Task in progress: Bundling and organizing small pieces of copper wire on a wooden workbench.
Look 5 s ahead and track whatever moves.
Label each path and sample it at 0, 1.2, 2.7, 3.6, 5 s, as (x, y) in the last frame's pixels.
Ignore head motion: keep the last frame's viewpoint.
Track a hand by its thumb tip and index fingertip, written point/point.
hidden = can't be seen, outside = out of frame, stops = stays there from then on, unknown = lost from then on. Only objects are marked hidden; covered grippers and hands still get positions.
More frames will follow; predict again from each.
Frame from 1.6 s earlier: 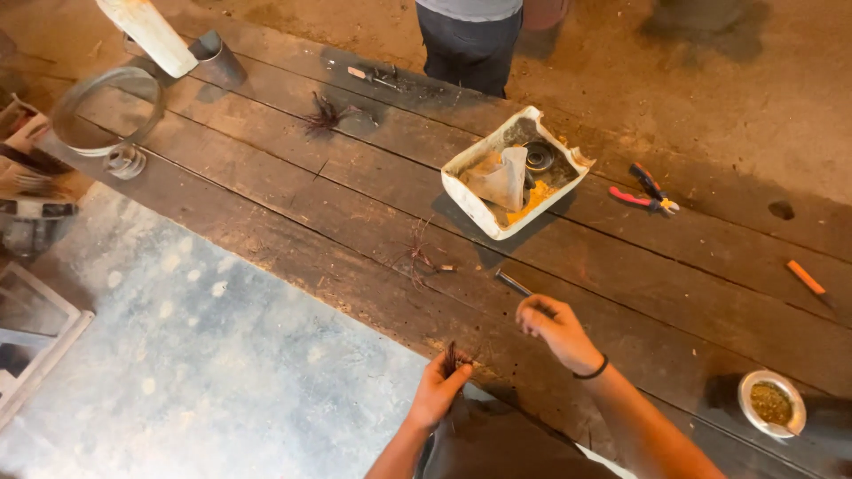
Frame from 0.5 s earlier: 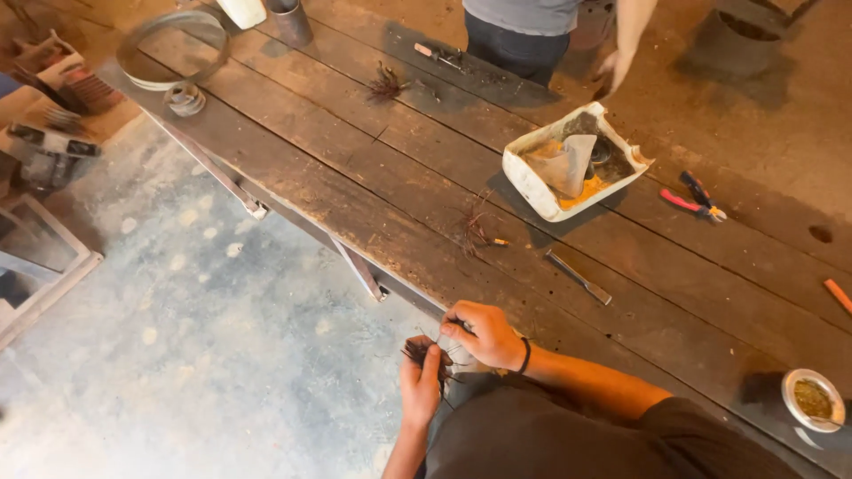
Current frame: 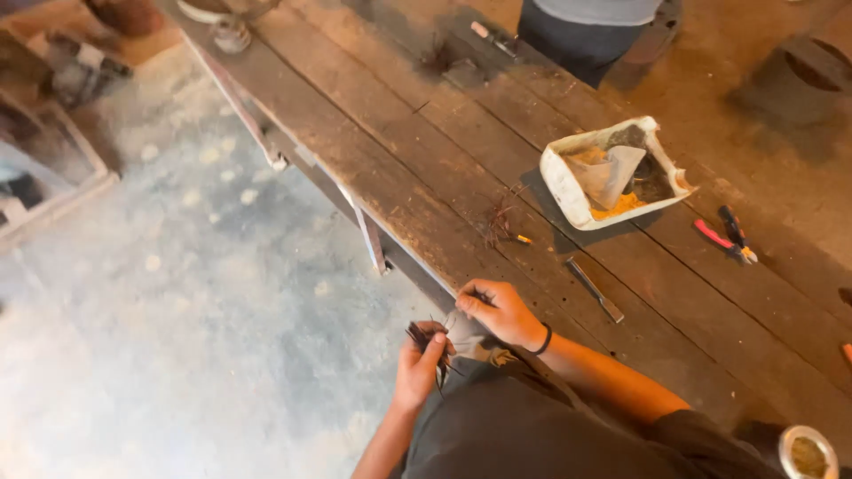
bundle of short copper wires: (429, 345) (447, 373) (436, 370) (445, 373) (438, 369)
left hand: (441, 334)/(443, 334) (465, 357)/(464, 353) (450, 359)/(451, 355) (460, 360)/(461, 360) (449, 353)/(453, 357)
right hand: (458, 300)/(460, 306) (473, 338)/(472, 333) (472, 348)/(473, 347) (458, 349)/(458, 346) (451, 346)/(453, 345)

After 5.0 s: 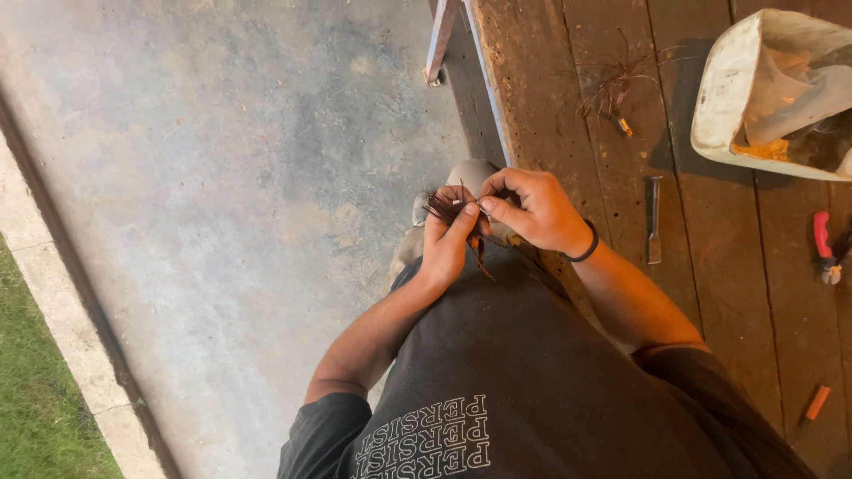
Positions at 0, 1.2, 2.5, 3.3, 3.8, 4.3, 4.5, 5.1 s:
bundle of short copper wires: (454, 213) (447, 214) (432, 219) (438, 215) (440, 213) (459, 212) (462, 214) (454, 215)
left hand: (474, 203)/(476, 209) (467, 206)/(469, 211) (448, 212)/(446, 208) (460, 208)/(459, 206) (461, 204)/(461, 205) (486, 206)/(484, 210) (490, 209)/(486, 212) (477, 208)/(483, 209)
right hand: (482, 198)/(484, 198) (490, 199)/(486, 186) (487, 228)/(487, 228) (485, 222)/(485, 224) (486, 216)/(489, 214) (479, 207)/(482, 196) (479, 205)/(485, 202) (486, 202)/(491, 205)

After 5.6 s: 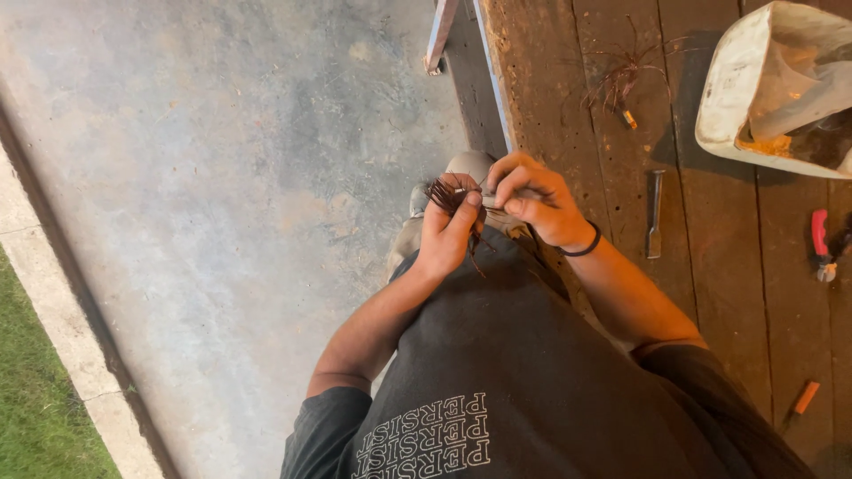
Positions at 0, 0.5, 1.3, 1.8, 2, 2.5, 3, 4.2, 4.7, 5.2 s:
bundle of short copper wires: (454, 202) (449, 202) (451, 190) (450, 202) (441, 189) (462, 218) (438, 213) hidden (457, 212) (433, 206)
left hand: (475, 192)/(482, 194) (470, 193)/(474, 205) (457, 181)/(454, 191) (469, 201)/(458, 202) (454, 190)/(444, 185) (483, 213)/(485, 207) (434, 206)/(441, 204) (439, 188)/(439, 186) (437, 198)/(442, 196) (440, 198)/(442, 197)
right hand: (503, 204)/(495, 203) (522, 193)/(516, 170) (475, 204)/(480, 198) (485, 204)/(486, 220) (483, 223)/(483, 197) (484, 205)/(481, 221) (474, 217)/(476, 215) (477, 193)/(475, 213) (487, 195)/(482, 220) (492, 228)/(496, 211)

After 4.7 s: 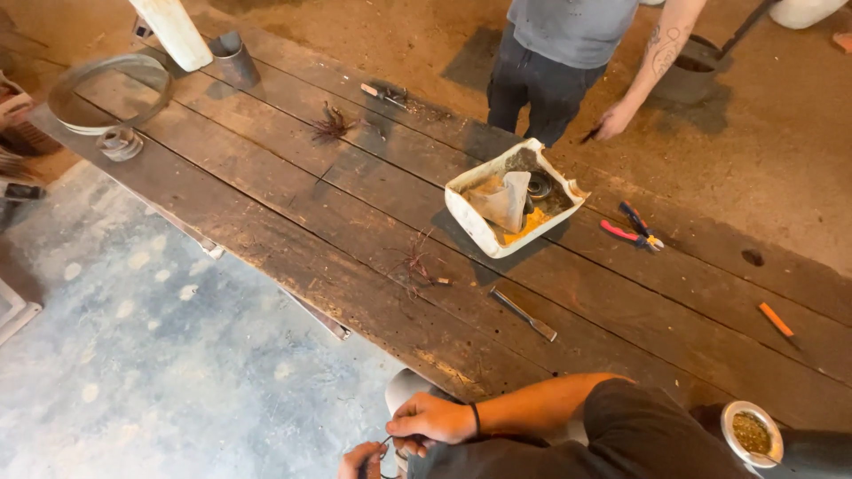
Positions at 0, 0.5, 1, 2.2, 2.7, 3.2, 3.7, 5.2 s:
bundle of short copper wires: (387, 454) (359, 471) (365, 469) (376, 443) (376, 443) (373, 455) (371, 463) (375, 461)
left hand: (373, 453)/(377, 447) (374, 452)/(377, 449) (377, 452)/(379, 446) (390, 436)/(392, 432) (389, 439)/(390, 434) (392, 447)/(393, 441) (390, 452)/(392, 445) (388, 452)/(394, 449)
right hand: (385, 427)/(400, 446) (393, 455)/(390, 438) (387, 449)/(392, 443) (381, 425)/(389, 425) (385, 419)/(388, 424) (392, 431)/(390, 422) (389, 447)/(394, 440) (380, 436)/(385, 430)

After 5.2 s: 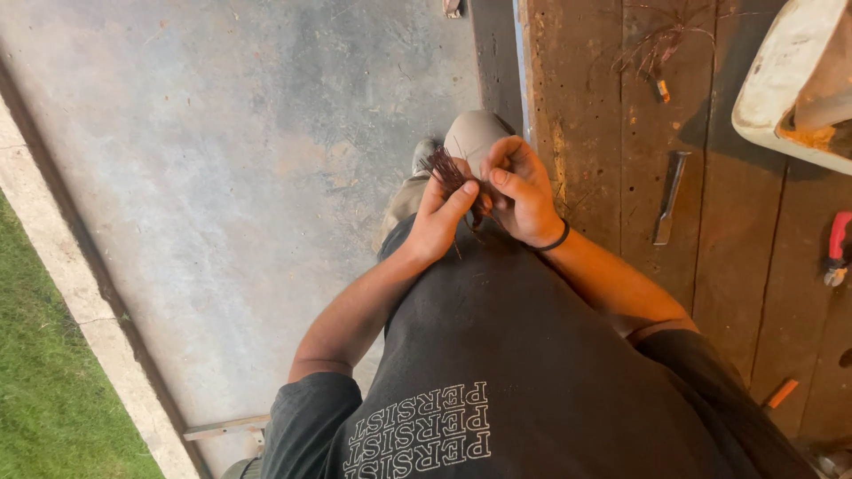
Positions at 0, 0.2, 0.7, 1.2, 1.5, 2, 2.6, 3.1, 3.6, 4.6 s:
bundle of short copper wires: (453, 177) (455, 175) (462, 177) (453, 175) (447, 169) (456, 167) (456, 165) (451, 164) (457, 166) (454, 157)
left hand: (472, 184)/(476, 186) (474, 182)/(477, 180) (478, 188)/(481, 172) (469, 182)/(473, 176) (465, 173)/(468, 174) (474, 172)/(471, 172) stops
right hand: (491, 170)/(493, 168) (479, 176)/(479, 162) (482, 175)/(479, 172) (478, 169)/(475, 169) (488, 171)/(481, 170) (491, 174)/(489, 152) (465, 177)/(472, 162) (457, 171)/(461, 160) (472, 161)/(473, 163) (508, 157)/(503, 157)

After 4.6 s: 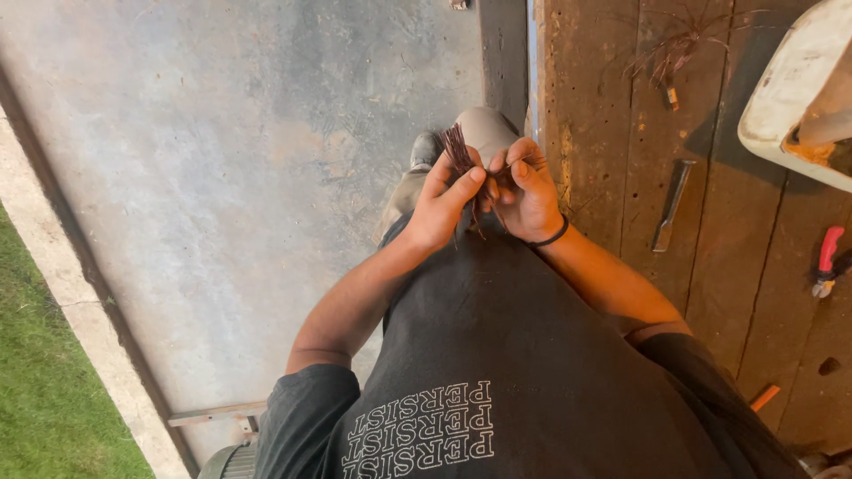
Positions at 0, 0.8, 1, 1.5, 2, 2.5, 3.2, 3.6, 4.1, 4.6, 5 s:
bundle of short copper wires: (463, 160) (476, 162) (469, 161) (443, 132) (492, 101) (621, 189) (603, 288) (610, 282) (603, 281) (622, 279) (604, 273)
left hand: (479, 171)/(482, 170) (486, 175)/(470, 178) (484, 178)/(466, 181) (451, 143)/(466, 147) (510, 116)/(508, 125) (616, 218)/(612, 214) (615, 301)/(621, 302) (610, 296)/(617, 298) (595, 285)/(601, 280) (620, 287)/(626, 285) (622, 292)/(629, 290)
right hand: (519, 162)/(512, 161) (492, 168)/(496, 163) (479, 170)/(483, 168) (485, 150)/(485, 149) (605, 115)/(588, 119) (633, 222)/(626, 221) (612, 308)/(588, 317) (619, 318)/(625, 310) (631, 315)/(641, 308) (640, 326)/(664, 309) (619, 305)/(604, 315)

